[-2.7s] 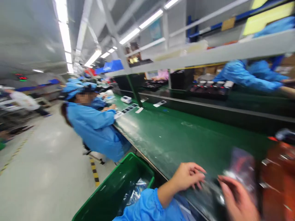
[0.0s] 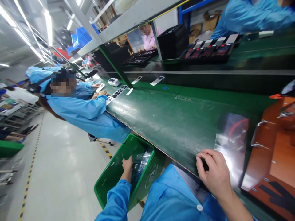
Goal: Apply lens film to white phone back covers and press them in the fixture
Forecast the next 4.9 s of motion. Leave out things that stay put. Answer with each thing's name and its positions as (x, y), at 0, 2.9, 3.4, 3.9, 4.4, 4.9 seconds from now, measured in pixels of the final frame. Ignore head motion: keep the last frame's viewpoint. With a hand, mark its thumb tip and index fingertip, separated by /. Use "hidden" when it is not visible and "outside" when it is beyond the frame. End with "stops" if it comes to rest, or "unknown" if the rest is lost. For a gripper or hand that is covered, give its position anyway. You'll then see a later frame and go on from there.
white phone back cover: (157, 80) (168, 86) (171, 86) (178, 87) (186, 151) (191, 153)
left hand: (130, 152)/(127, 152) (168, 89)/(164, 89) (170, 89)/(166, 89) (175, 88)/(174, 84) (184, 169)/(184, 150) (189, 177)/(187, 157)

